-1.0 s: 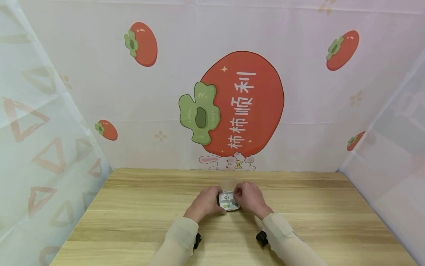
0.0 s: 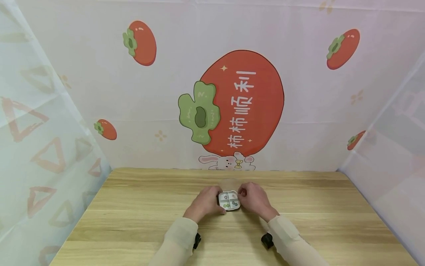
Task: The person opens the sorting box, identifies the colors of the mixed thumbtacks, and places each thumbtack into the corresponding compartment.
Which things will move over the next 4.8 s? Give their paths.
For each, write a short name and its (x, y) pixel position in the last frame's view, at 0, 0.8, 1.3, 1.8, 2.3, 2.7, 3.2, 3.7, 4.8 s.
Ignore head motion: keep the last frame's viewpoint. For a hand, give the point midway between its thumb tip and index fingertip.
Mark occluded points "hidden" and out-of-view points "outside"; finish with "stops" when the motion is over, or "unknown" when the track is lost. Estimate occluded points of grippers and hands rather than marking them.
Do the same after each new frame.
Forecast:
clear hinged lid of the sorting box: (228, 185) (228, 185) (228, 185) (228, 185) (228, 184) (228, 184) (229, 185) (229, 194) (229, 198)
right hand: (236, 197) (247, 202) (248, 202) (241, 187) (232, 180) (229, 182) (230, 184) (230, 192) (228, 201)

